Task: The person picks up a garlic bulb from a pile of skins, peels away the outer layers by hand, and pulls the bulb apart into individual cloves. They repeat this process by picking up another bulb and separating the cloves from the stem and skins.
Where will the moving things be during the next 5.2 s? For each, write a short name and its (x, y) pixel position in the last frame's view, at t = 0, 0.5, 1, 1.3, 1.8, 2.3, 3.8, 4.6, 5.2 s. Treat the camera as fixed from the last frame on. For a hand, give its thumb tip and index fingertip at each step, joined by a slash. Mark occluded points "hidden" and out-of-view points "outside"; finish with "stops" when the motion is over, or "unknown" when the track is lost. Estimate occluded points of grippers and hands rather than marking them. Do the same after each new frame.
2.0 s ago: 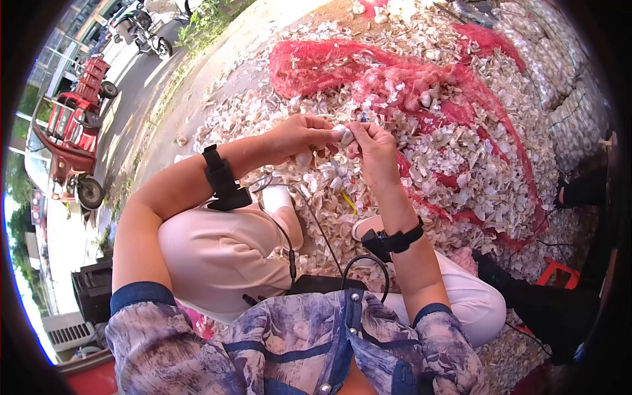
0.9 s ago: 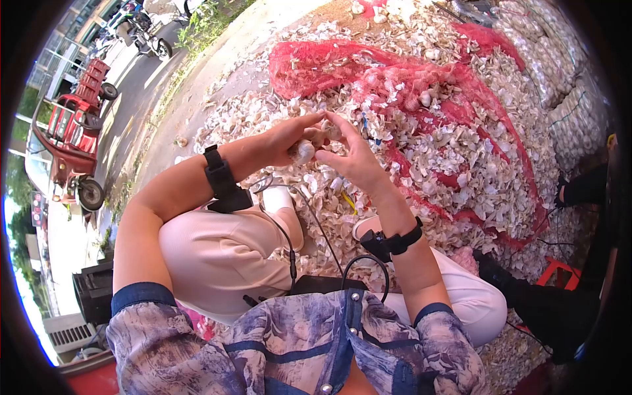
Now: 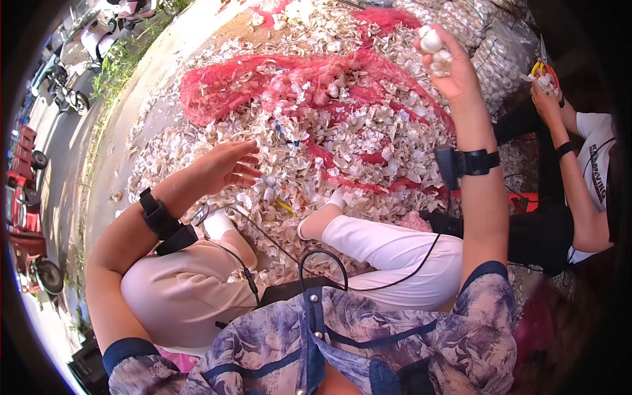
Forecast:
handful of peeled garlic bulbs: (434, 49) (567, 75) hidden hidden hidden hidden hidden hidden hidden
garlic bulb with long stem: (334, 90) (334, 90) (334, 90) (334, 90) (334, 90) (334, 90) (233, 142) (243, 141) (255, 134)
left hand: (251, 139)/(258, 152) (252, 156)/(258, 164) (250, 159)/(254, 164) (247, 161)/(253, 166) (245, 159)/(250, 163) (222, 140)/(231, 145) (237, 144)/(243, 140) (238, 141)/(235, 137) (245, 136)/(246, 139)
right hand: (439, 29)/(428, 28) (554, 61)/(561, 59) (540, 86)/(548, 76) (533, 88)/(541, 79) (531, 85)/(535, 79) (368, 88)/(365, 77) (244, 143)/(244, 133) (239, 149)/(237, 133) (248, 143)/(261, 121)

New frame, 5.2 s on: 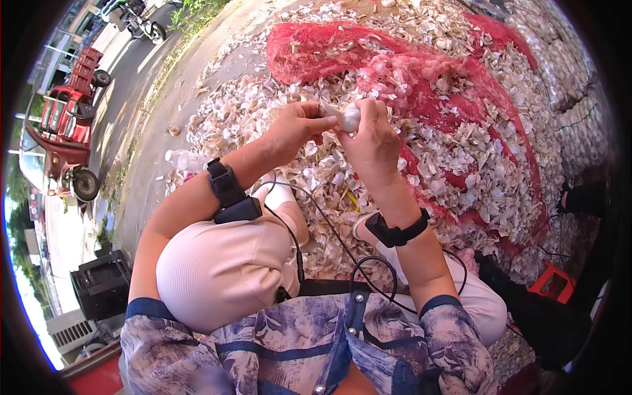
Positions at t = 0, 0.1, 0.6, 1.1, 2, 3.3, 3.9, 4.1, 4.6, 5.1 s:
garlic bulb with long stem: (350, 119) (358, 121) (336, 118) (329, 119) (323, 112) (309, 128) (299, 119) (297, 118) (280, 114) (297, 124)
yellow-handled scissors: (353, 197) (353, 197) (353, 197) (353, 197) (353, 197) (353, 197) (342, 182) (338, 177) (328, 162) (324, 162)
left hand: (337, 119)/(338, 121) (335, 110)/(333, 115) (349, 132)/(348, 114) (332, 120)/(334, 109) (328, 116)/(336, 106) (306, 103)/(320, 128) (293, 96)/(309, 121) (289, 96)/(305, 119) (264, 97)/(288, 115) (287, 101)/(304, 127)
right hand: (338, 126)/(361, 107) (349, 127)/(368, 111) (351, 112)/(344, 107) (364, 106)/(359, 102) (369, 119)/(367, 114) (365, 168)/(367, 157) (347, 190)/(348, 181) (351, 191)/(351, 177) (306, 168)/(324, 141) (303, 163)/(328, 141)

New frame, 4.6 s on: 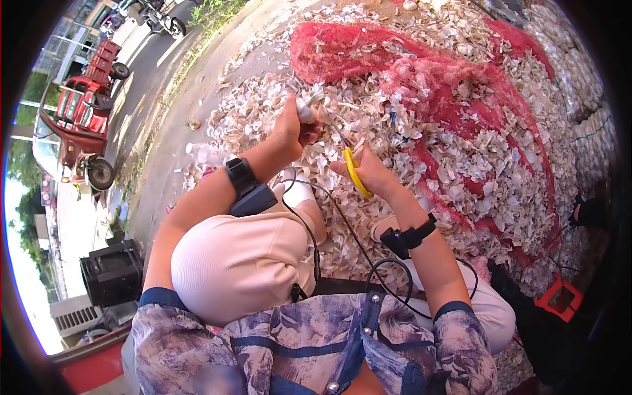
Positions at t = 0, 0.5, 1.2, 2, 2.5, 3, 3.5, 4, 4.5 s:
garlic bulb with long stem: (305, 113) (321, 123) (314, 140) (323, 150) hidden hidden hidden hidden (343, 126)
yellow-handled scissors: (351, 162) (347, 162) (348, 204) stops
white garlic bulb: hidden hidden (362, 165) (350, 137) (352, 135) (353, 125) (359, 124) (370, 122) (365, 114)
left hand: (289, 95)/(313, 114) (312, 100)/(328, 126) (323, 122)/(324, 126) (349, 130)/(348, 131) (357, 141)/(354, 127) (358, 137)/(351, 119) (377, 135)/(361, 132) (380, 137)/(383, 121) (373, 136)/(375, 99)
right hand: (329, 167)/(347, 141) (327, 161)/(351, 141) (359, 170)/(360, 161) (345, 146)/(351, 128) (362, 131)/(362, 127) (369, 127)/(369, 125) (377, 118)/(382, 130) (409, 109)/(407, 125) (383, 116)/(368, 108)

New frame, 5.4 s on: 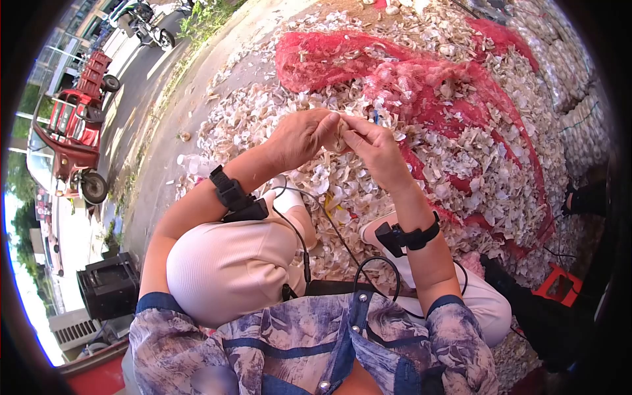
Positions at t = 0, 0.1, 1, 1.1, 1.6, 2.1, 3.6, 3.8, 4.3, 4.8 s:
white garlic bulb: (335, 136) (333, 134) (335, 138) (336, 136) (334, 131) (338, 125) (338, 127) (345, 121) (342, 129) (325, 126)
left hand: (338, 119)/(332, 133) (332, 116)/(326, 124) (323, 111)/(321, 130) (321, 103)/(320, 125) (335, 120)/(330, 129) (339, 121)/(320, 129) (325, 117)/(317, 129) (325, 115)/(314, 119) (336, 123)/(340, 134) (339, 129)/(342, 128)
right hand: (343, 133)/(336, 119) (343, 132)/(333, 119) (331, 149)/(332, 130) (333, 147)/(334, 130) (343, 131)/(338, 121) (350, 123)/(341, 110) (352, 130)/(332, 120) (346, 130)/(346, 106) (343, 137)/(333, 118) (352, 126)/(337, 122)

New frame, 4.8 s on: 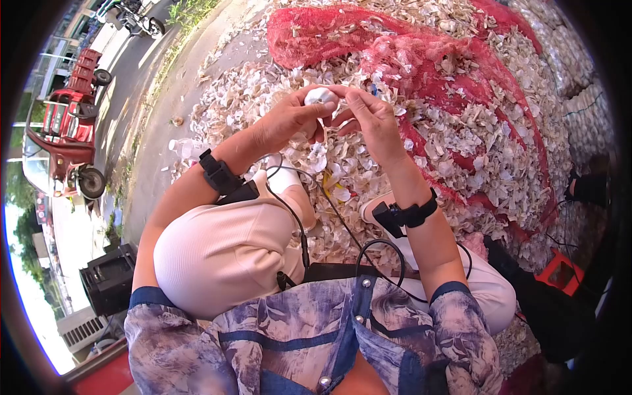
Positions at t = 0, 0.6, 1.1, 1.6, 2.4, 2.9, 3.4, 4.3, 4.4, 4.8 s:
garlic bulb with long stem: (308, 128) (285, 117) (294, 133) (294, 129) (295, 131) (297, 130) (303, 133) hidden hidden hidden
white garlic bulb: (320, 100) (295, 88) (308, 105) (303, 104) (302, 106) (305, 107) (314, 108) (316, 112) (315, 115) (323, 108)
small garlic bulb: hidden hidden hidden hidden hidden hidden hidden (454, 127) (453, 122) (378, 92)
left hand: (334, 102)/(338, 101) (301, 89)/(310, 78) (317, 104)/(323, 99) (314, 100)/(319, 98) (316, 104)/(319, 101) (317, 104)/(320, 101) (327, 108)/(326, 106) (330, 108)/(332, 112) (328, 110)/(329, 114) (338, 111)/(338, 114)
right hand: (348, 98)/(333, 95) (342, 163)/(339, 152) (344, 182)/(345, 172) (374, 152)/(366, 144) (342, 200)/(347, 192) (357, 160)/(350, 151) (358, 157)/(350, 145) (447, 133)/(450, 122) (450, 122)/(452, 116) (383, 98)/(374, 92)

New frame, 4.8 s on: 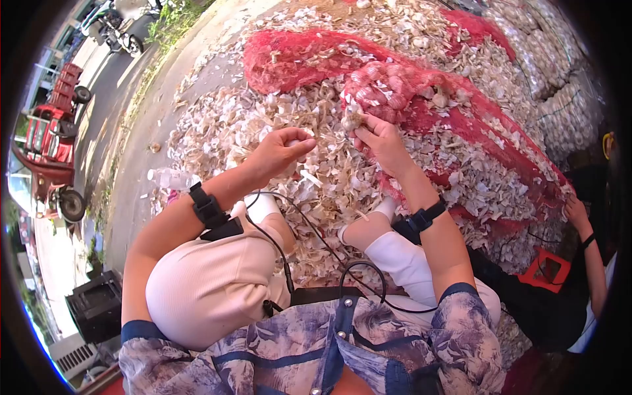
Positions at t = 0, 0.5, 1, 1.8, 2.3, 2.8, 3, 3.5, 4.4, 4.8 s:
white garlic bulb: (299, 139) hidden hidden (308, 173) hidden hidden hidden (290, 131) hidden hidden
small garlic bulb: (353, 119) (315, 154) (303, 151) (307, 157) (319, 141) (315, 137) (320, 139) (323, 132) stops
left hand: (314, 142)/(313, 145) (312, 140)/(320, 154) (302, 125)/(317, 156) (309, 125)/(320, 168) (312, 129)/(313, 148) (319, 144)/(319, 149) (316, 136)/(316, 150) (308, 132)/(308, 135) (310, 144)/(311, 135) (309, 142)/(310, 133)
right hand: (357, 126)/(349, 120) (322, 148)/(321, 163) (309, 154)/(307, 135) (319, 146)/(320, 145) (327, 134)/(323, 132) (322, 139)/(319, 134) (316, 148)/(315, 129) (320, 142)/(318, 124) stops

